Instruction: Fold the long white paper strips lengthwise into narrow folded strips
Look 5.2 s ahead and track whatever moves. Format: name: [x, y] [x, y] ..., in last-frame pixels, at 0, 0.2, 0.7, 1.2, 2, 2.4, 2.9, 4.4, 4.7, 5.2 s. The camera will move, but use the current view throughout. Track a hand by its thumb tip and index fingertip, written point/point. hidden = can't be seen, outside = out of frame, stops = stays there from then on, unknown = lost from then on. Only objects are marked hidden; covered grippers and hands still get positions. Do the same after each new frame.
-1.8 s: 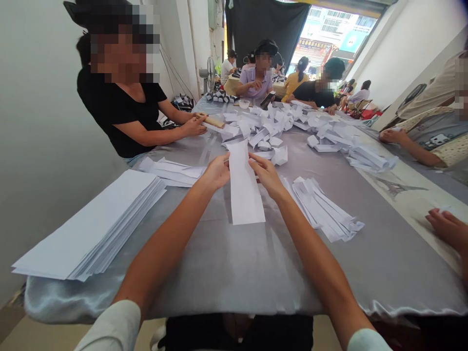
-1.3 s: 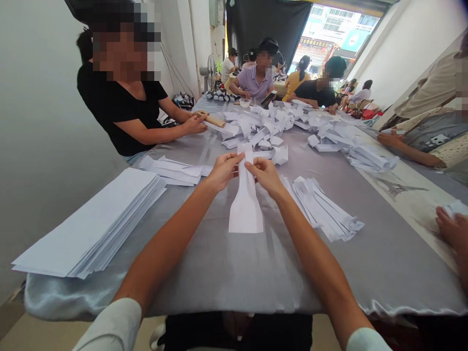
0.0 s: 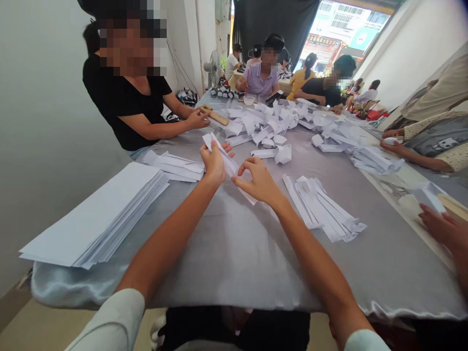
long white paper strip: [230, 168] [225, 163] [214, 154] [211, 154] [215, 152] [215, 153] [221, 148] [248, 172] [251, 180] [277, 147]
left hand: [212, 138]/[211, 140] [206, 139]/[209, 140] [192, 136]/[193, 137] [183, 134]/[184, 135] [177, 134]/[178, 133] [178, 135]/[180, 133] [216, 131]/[218, 137] [253, 191]/[254, 179] [255, 199]/[256, 187] [248, 168]/[243, 157]
right hand: [233, 180]/[239, 177] [233, 185]/[236, 182] [239, 171]/[239, 175] [243, 174]/[235, 175] [245, 163]/[253, 152] [244, 162]/[251, 150] [244, 163]/[244, 161] [260, 158]/[259, 163] [276, 152]/[275, 157] [323, 140]/[323, 147]

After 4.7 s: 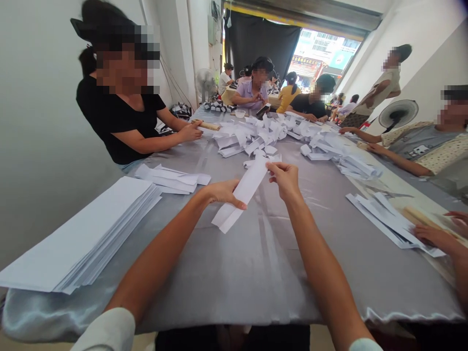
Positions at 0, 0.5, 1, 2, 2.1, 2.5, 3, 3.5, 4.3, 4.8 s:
long white paper strip: [244, 191] [267, 159] [253, 153] [255, 159] [257, 158] [260, 160] [275, 154] [247, 159] [228, 149] [252, 162]
left hand: [248, 210]/[249, 197] [240, 179]/[236, 169] [245, 161]/[243, 163] [251, 163]/[248, 172] [248, 161]/[244, 169] [237, 155]/[233, 164] [209, 149]/[211, 153] [244, 159]/[240, 167] [227, 149]/[224, 160] [246, 161]/[243, 168]
right hand: [266, 163]/[266, 168] [309, 152]/[310, 158] [295, 153]/[292, 160] [260, 160]/[257, 173] [262, 160]/[259, 173] [263, 159]/[262, 171] [279, 152]/[276, 167] [260, 160]/[257, 173] [288, 155]/[281, 161] [255, 164]/[253, 171]

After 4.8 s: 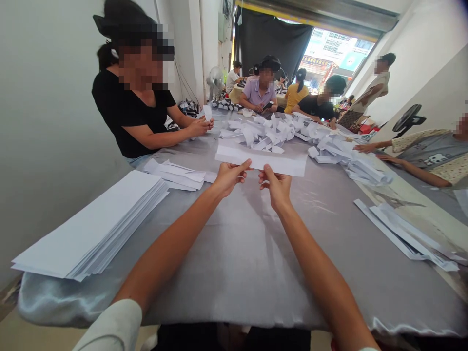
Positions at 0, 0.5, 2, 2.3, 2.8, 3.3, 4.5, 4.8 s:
long white paper strip: [260, 161] [264, 162] [242, 176] [246, 175] [248, 174] [245, 174] [236, 162] [251, 174]
left hand: [255, 160]/[251, 167] [236, 148]/[231, 158] [241, 143]/[234, 145] [246, 145]/[240, 149] [259, 166]/[255, 163] [256, 168]/[251, 164] [247, 157]/[240, 152] [261, 176]/[254, 167]
right hand: [264, 163]/[261, 170] [269, 163]/[267, 165] [257, 168]/[248, 181] [248, 173]/[252, 189] [251, 171]/[253, 187] [248, 173]/[249, 187] [252, 189]/[264, 202] [259, 170]/[258, 176]

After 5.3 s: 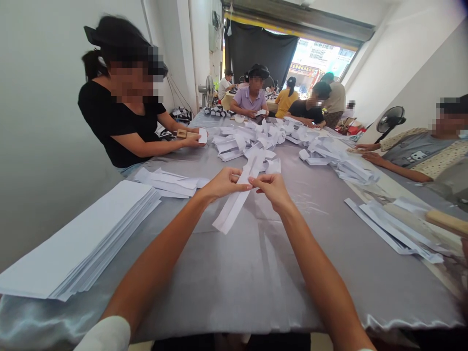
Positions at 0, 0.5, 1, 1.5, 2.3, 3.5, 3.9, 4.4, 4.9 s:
long white paper strip: [241, 190] [242, 203] [246, 198] [252, 189] [262, 166] [253, 151] [256, 134] [248, 139] [241, 166]
left hand: [254, 188]/[252, 182] [254, 207]/[254, 196] [258, 198]/[259, 190] [253, 200]/[251, 199] [247, 179]/[244, 182] [249, 175]/[243, 167] [248, 177]/[240, 173] [249, 180]/[239, 179] [248, 185]/[239, 180]
right hand: [247, 177]/[251, 185] [266, 170]/[267, 177] [248, 179]/[249, 184] [267, 169]/[268, 175] [285, 157]/[295, 156] [249, 174]/[254, 169] [244, 178]/[250, 181] [243, 180]/[249, 182] [243, 195]/[252, 173]

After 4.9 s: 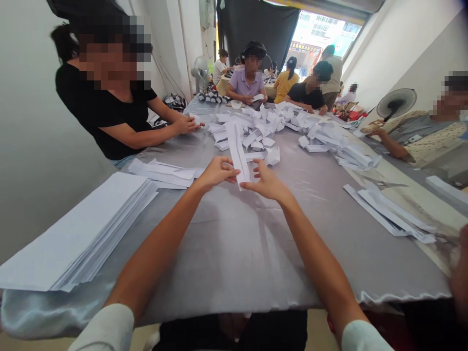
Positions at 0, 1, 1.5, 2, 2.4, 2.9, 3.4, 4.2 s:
long white paper strip: [238, 154] [310, 196] [306, 200] [315, 206] stops
long white paper strip: [75, 227] [75, 227] [75, 227] [75, 227] [75, 227] [131, 195] [229, 175] [233, 180]
left hand: [245, 174]/[236, 169] [249, 192]/[244, 194] [246, 195]/[244, 196] [244, 191]/[242, 203] [245, 195]/[245, 197] [246, 194]/[243, 196] [221, 167]/[227, 169] [228, 169]/[228, 171]
right hand: [241, 184]/[249, 162] [295, 195]/[303, 187] [297, 197]/[299, 190] [197, 199]/[184, 182] [110, 241]/[99, 245] [156, 205]/[142, 200] [238, 183]/[235, 177] [247, 177]/[245, 168]

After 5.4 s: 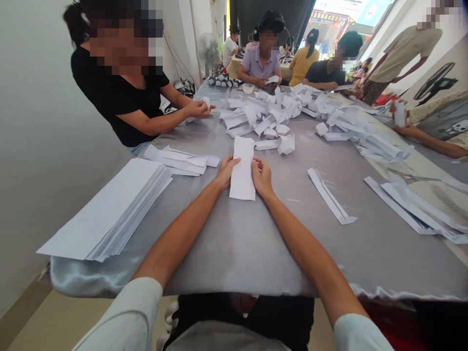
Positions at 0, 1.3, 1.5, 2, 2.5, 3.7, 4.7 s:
long white paper strip: [243, 169] [243, 170] [245, 172] [248, 170] [238, 155] [225, 146] [230, 152]
left hand: [244, 158]/[239, 158] [242, 158]/[240, 157] [244, 162]/[241, 157] [250, 164]/[248, 159] [233, 152]/[230, 150] [221, 146]/[219, 144] [234, 157]/[229, 150]
right hand: [253, 161]/[252, 159] [251, 163]/[247, 162] [250, 164]/[245, 165] [253, 162]/[248, 163] [241, 171]/[253, 153] [247, 166]/[246, 165] [241, 175]/[243, 155]

